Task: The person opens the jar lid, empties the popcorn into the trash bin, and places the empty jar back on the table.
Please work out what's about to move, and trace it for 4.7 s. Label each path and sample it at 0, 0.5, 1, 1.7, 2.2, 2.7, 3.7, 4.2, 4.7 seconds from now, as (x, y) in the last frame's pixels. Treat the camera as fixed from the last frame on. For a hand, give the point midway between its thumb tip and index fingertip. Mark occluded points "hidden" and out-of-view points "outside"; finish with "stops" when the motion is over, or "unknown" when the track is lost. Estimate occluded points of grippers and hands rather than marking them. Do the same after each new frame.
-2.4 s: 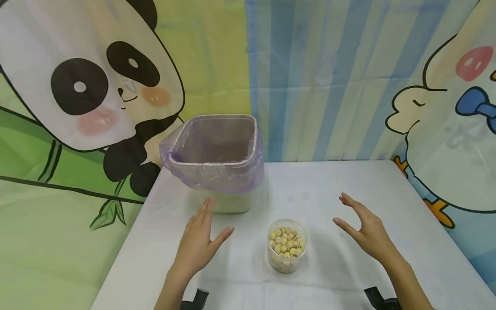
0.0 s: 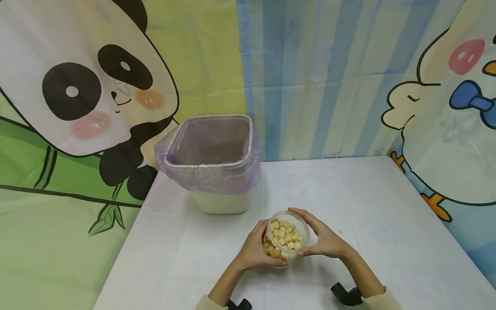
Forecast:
clear plastic jar: (282, 240) (284, 223) (287, 216) (287, 214) (286, 220) (288, 210) (288, 212) (286, 219) (286, 216)
clear round jar lid: (289, 231) (294, 216) (300, 211) (301, 210) (300, 212) (298, 205) (300, 207) stops
yellow popcorn: (282, 239) (281, 224) (283, 218) (283, 215) (283, 221) (285, 211) (285, 213) (283, 221) (283, 218)
left hand: (280, 241) (281, 226) (284, 219) (285, 217) (283, 220) (284, 213) (284, 215) (281, 220) (282, 219)
right hand: (292, 232) (293, 217) (295, 210) (296, 210) (295, 214) (296, 206) (296, 207) stops

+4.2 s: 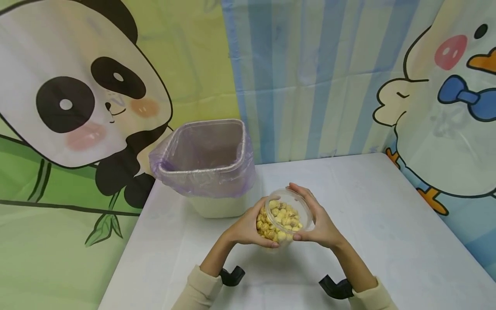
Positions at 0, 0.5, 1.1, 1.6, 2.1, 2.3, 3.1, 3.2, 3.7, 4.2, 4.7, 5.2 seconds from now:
clear round jar lid: (289, 211) (290, 209) (288, 204) (290, 213) (288, 204) (288, 208) (289, 205) (289, 205) (284, 212) (286, 209) (286, 217) (304, 205)
yellow popcorn: (278, 221) (278, 218) (276, 212) (277, 224) (275, 214) (277, 220) (274, 214) (274, 214) (271, 223) (271, 218) (269, 227) (268, 226)
left hand: (276, 221) (277, 220) (275, 213) (275, 224) (275, 216) (275, 221) (274, 215) (274, 216) (270, 224) (270, 220) (268, 228) (267, 227)
right hand: (289, 212) (289, 210) (288, 207) (289, 213) (288, 207) (289, 210) (287, 207) (286, 208) (288, 213) (282, 211) (284, 218) (301, 208)

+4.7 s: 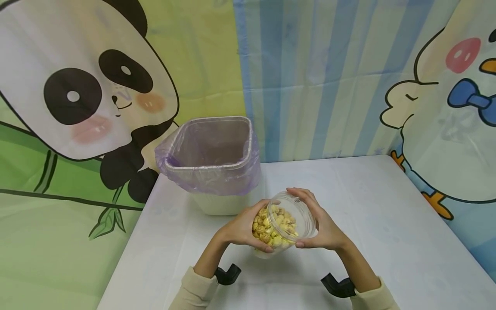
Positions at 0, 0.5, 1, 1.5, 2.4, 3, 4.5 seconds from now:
clear plastic jar: (278, 225) (278, 224) (277, 223) (276, 223) (275, 222) (276, 222) (263, 223)
clear round jar lid: (292, 217) (311, 206) (353, 203) (353, 213) (351, 216) (351, 215) hidden
yellow popcorn: (274, 226) (273, 225) (272, 224) (271, 224) (271, 224) (271, 224) (258, 225)
left hand: (273, 227) (272, 226) (271, 225) (270, 225) (269, 224) (269, 224) (257, 227)
right hand: (290, 218) (308, 208) (348, 203) (355, 208) (353, 216) (353, 216) (272, 144)

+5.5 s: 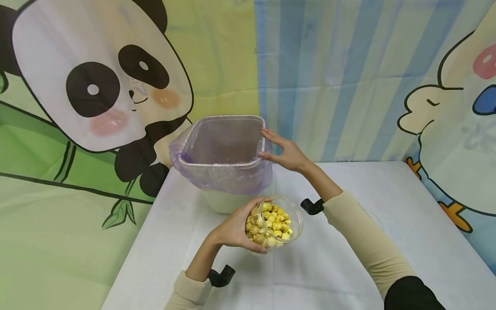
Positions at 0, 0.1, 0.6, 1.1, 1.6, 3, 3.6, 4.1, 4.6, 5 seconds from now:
clear plastic jar: (273, 222) (272, 221) (249, 201) (202, 144) (197, 119) (210, 132) (209, 131) (209, 129) (209, 127) (211, 126)
yellow popcorn: (268, 224) (268, 223) (245, 203) (198, 146) (192, 123) (218, 136) (217, 138) (214, 136) (216, 139) hidden
left hand: (267, 226) (267, 225) (244, 205) (195, 148) (190, 120) (208, 129) (206, 130) (206, 125) (205, 122) (206, 119)

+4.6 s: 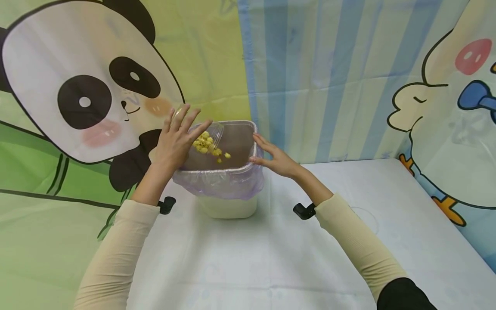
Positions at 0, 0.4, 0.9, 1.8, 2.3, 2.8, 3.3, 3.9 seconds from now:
clear plastic jar: (199, 133) (201, 132) (195, 138) (213, 169) (260, 235) (279, 245) (281, 249) (280, 249)
left hand: (194, 128) (195, 125) (193, 133) (211, 171) (255, 237) (274, 247) (276, 252) (276, 251)

